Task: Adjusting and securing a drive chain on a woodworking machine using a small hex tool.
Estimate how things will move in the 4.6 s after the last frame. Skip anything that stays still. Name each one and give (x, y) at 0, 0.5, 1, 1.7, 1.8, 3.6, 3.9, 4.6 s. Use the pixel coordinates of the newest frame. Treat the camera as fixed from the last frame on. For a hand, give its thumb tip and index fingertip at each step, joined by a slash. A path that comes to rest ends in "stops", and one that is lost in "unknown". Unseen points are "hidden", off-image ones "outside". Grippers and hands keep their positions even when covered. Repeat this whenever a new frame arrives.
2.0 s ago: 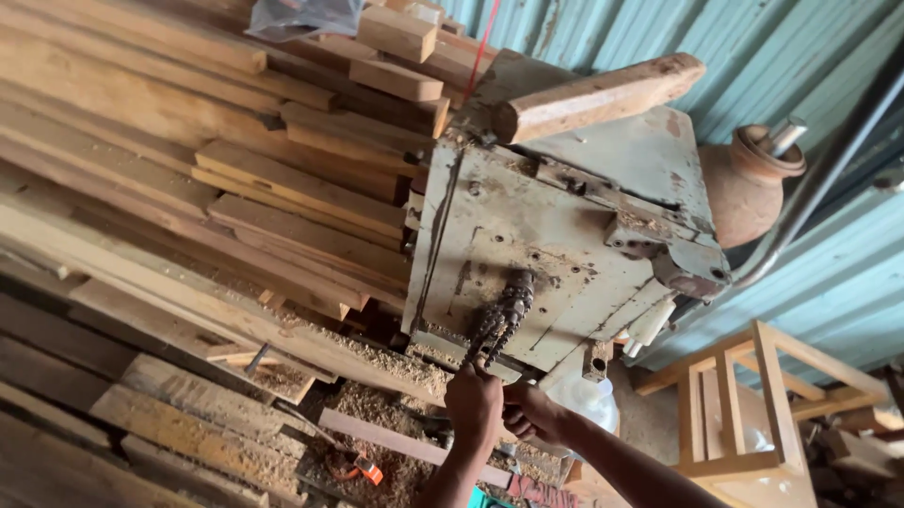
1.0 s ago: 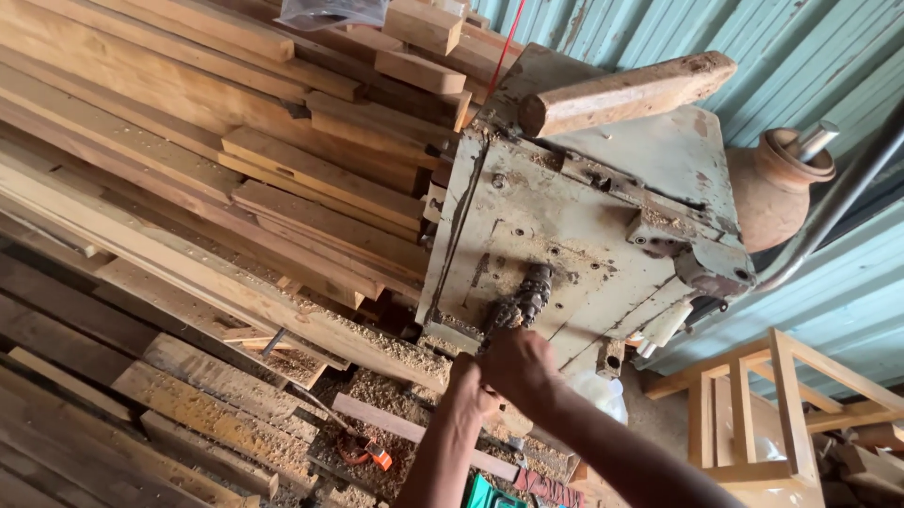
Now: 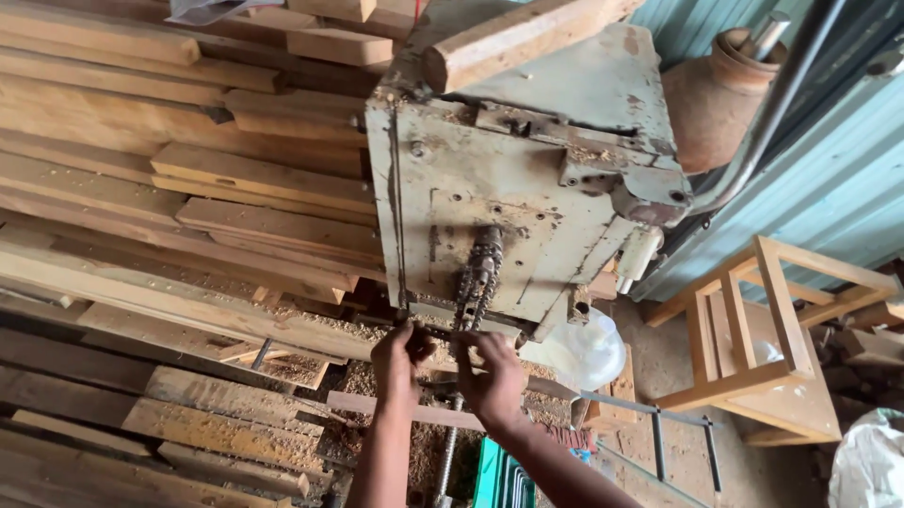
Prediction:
long flat file with red wrapped handle: (452, 418) (452, 418) (452, 418) (447, 408) (445, 408) (501, 427) (502, 443) (504, 471)
small dark hex key: (439, 334) (462, 348) (479, 389) hidden hidden hidden hidden hidden
left hand: (410, 324)/(416, 323) (467, 362)/(470, 375) (463, 367)/(453, 377) (480, 443)/(475, 433) (477, 435)/(472, 427) (479, 399)/(474, 394) (449, 345)/(440, 327) (438, 345)/(436, 332)
right hand: (450, 349)/(448, 336) (459, 353)/(453, 348) (473, 404)/(470, 397) (506, 421)/(504, 400) (507, 421)/(503, 402) unknown

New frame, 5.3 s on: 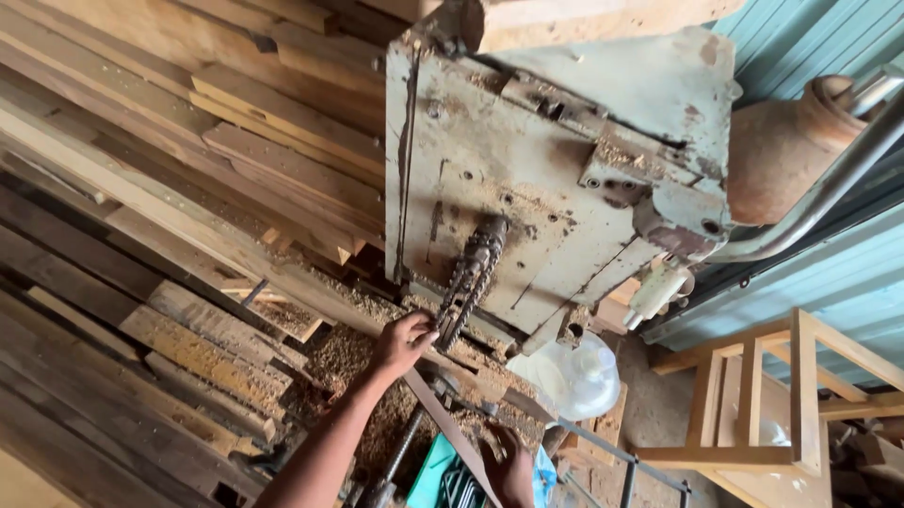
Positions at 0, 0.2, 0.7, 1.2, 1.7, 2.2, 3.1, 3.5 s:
dark metal chain loop: (472, 284) (472, 284) (469, 292) (468, 287) (474, 285) (473, 290) (488, 281) (496, 291)
left hand: (436, 336)/(436, 327) (436, 336)/(437, 327) (437, 334)/(439, 328) (436, 338)/(437, 318) (440, 345)/(441, 331) (445, 344)/(443, 326) (479, 288)/(481, 262) (482, 288)/(471, 263)
right hand: (482, 442)/(489, 423) (461, 360)/(471, 343) (458, 338)/(467, 342) (446, 358)/(456, 338) (445, 348)/(447, 343) (446, 351)/(452, 349) (472, 470)/(488, 448) (486, 472)/(483, 460)

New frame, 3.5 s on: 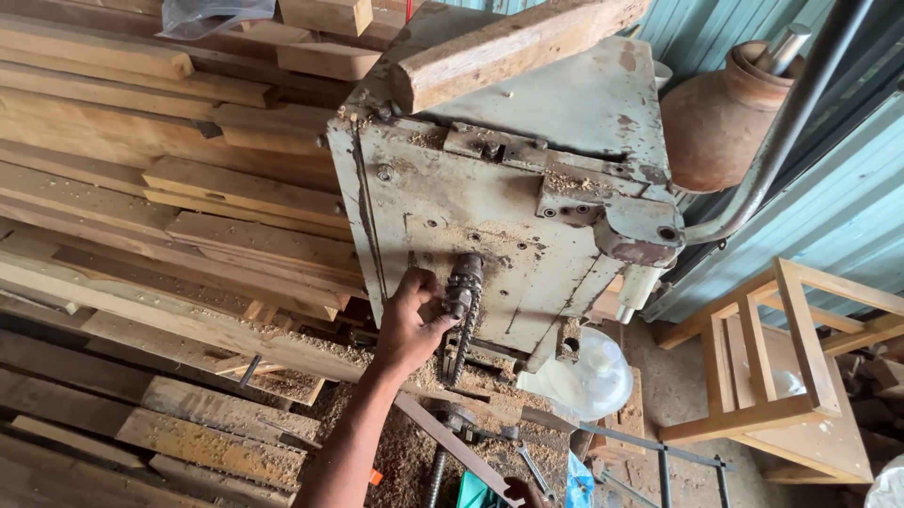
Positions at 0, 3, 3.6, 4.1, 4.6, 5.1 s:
dark metal chain loop: (462, 319) (460, 319) (457, 323) (464, 313) (456, 296) (455, 322)
left hand: (456, 312)/(439, 293) (454, 317)/(449, 311) (450, 325)/(445, 304) (463, 307)/(463, 306) (449, 310)/(442, 292) (425, 383)/(425, 367)

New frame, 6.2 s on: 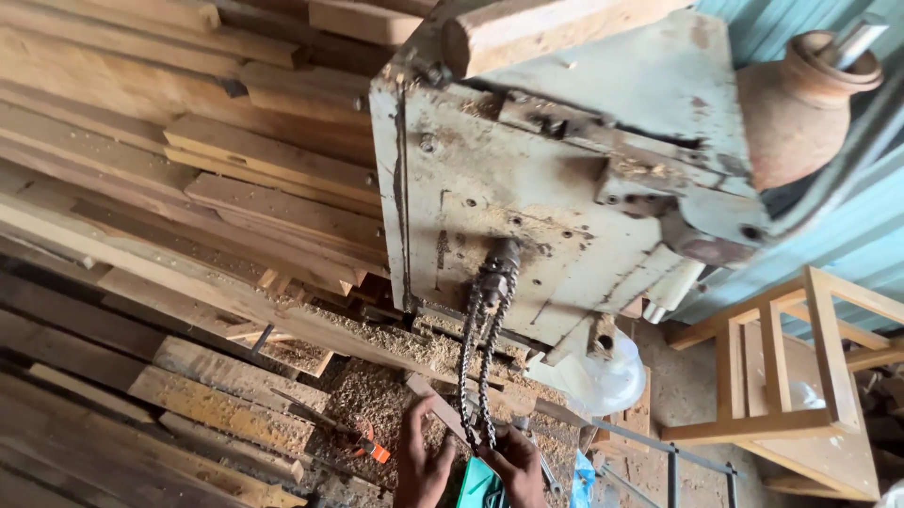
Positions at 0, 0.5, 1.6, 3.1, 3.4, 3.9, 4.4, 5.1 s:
dark metal chain loop: (482, 356) (579, 400) (585, 438) (565, 374) (561, 348) (557, 400) (423, 492) (449, 463)
left hand: (451, 434)/(433, 397) (509, 333)/(558, 317) (425, 351)/(439, 349) (462, 482)/(466, 456) (468, 473)/(468, 451) (391, 404)/(396, 390) (375, 328)/(386, 293) (479, 381)/(526, 349)
right hand: (483, 451)/(487, 438) (651, 457)/(656, 447) (810, 448)/(820, 410) (626, 335)/(612, 281) (619, 286)/(599, 241) (788, 368)/(753, 354) unknown

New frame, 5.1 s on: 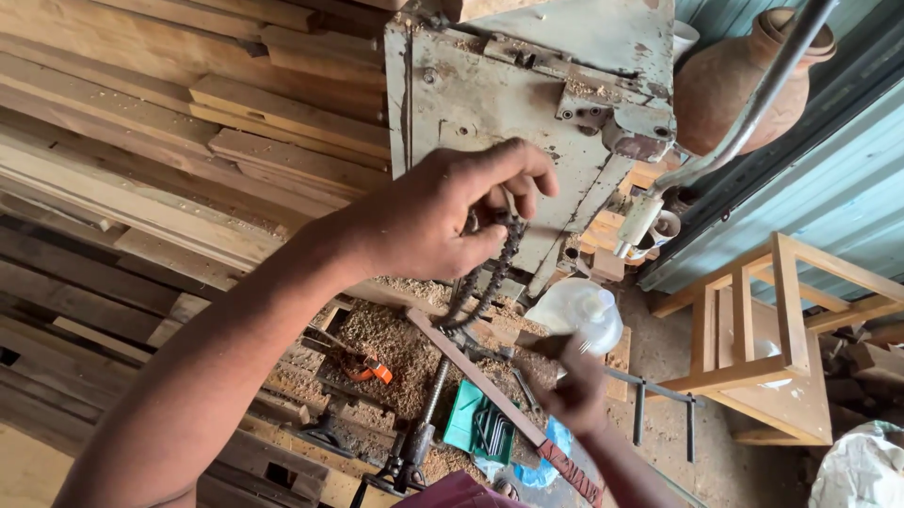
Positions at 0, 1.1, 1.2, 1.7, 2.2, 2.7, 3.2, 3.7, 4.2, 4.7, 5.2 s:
dark metal chain loop: (484, 272) (485, 280) (482, 283) (487, 286) (502, 276) (512, 270) (521, 262) (495, 265) (479, 268) (486, 273) (483, 265)
left hand: (505, 226)/(541, 191) (499, 234)/(505, 214) (500, 233)/(500, 214) (441, 316)/(442, 293) (463, 347)/(465, 339) (464, 358)/(470, 341) (466, 358)/(472, 348) (456, 355)/(460, 345) (431, 309)/(429, 296) (501, 220)/(508, 207) (491, 211)/(499, 198)
right hand: (509, 368)/(524, 343) (508, 241)/(511, 219) (508, 239)/(512, 217) (510, 232)/(514, 211) (533, 223)/(533, 201) (530, 200)/(534, 179) (546, 188)/(550, 171) (517, 198)/(518, 182) (513, 215)/(510, 198) (512, 213)/(509, 193) (519, 213)/(520, 192)

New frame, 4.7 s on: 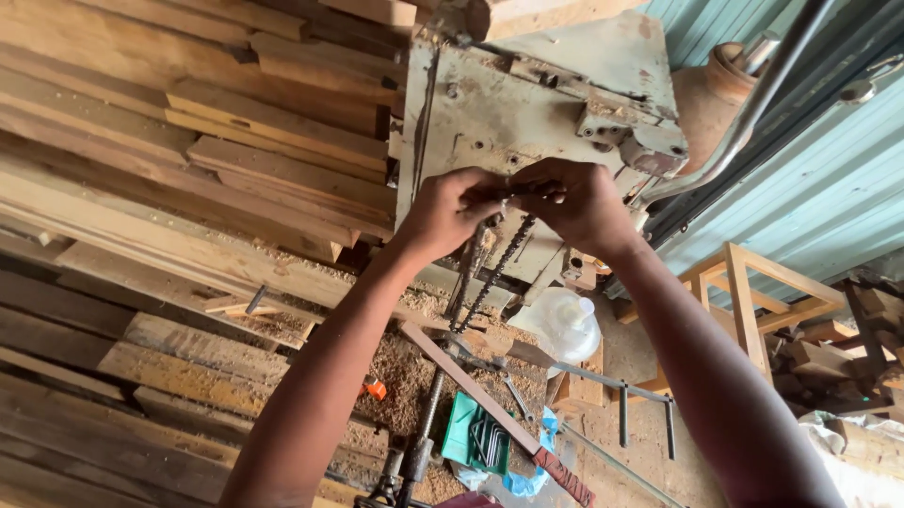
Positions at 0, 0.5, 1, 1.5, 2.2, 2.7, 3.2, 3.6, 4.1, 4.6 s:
dark metal chain loop: (487, 264) (482, 254) (482, 252) (487, 243) (478, 242) (477, 245) (475, 244) (482, 254) stops
left hand: (501, 209)/(509, 196) (489, 200)/(497, 187) (484, 203)/(488, 189) (490, 207)/(490, 189) (440, 307)/(443, 289) (446, 304)/(443, 294) (447, 297)/(440, 291) (447, 306)/(445, 301) (448, 301)/(451, 297) (449, 300)/(451, 294)
right hand: (515, 203)/(512, 182) (519, 202)/(520, 180) (517, 198)/(519, 180) (546, 198)/(548, 186) (461, 303)/(470, 290) (457, 300)/(456, 302) (455, 305)/(458, 303) (467, 300)/(462, 296) (465, 301)/(463, 300) (457, 302)/(458, 294)

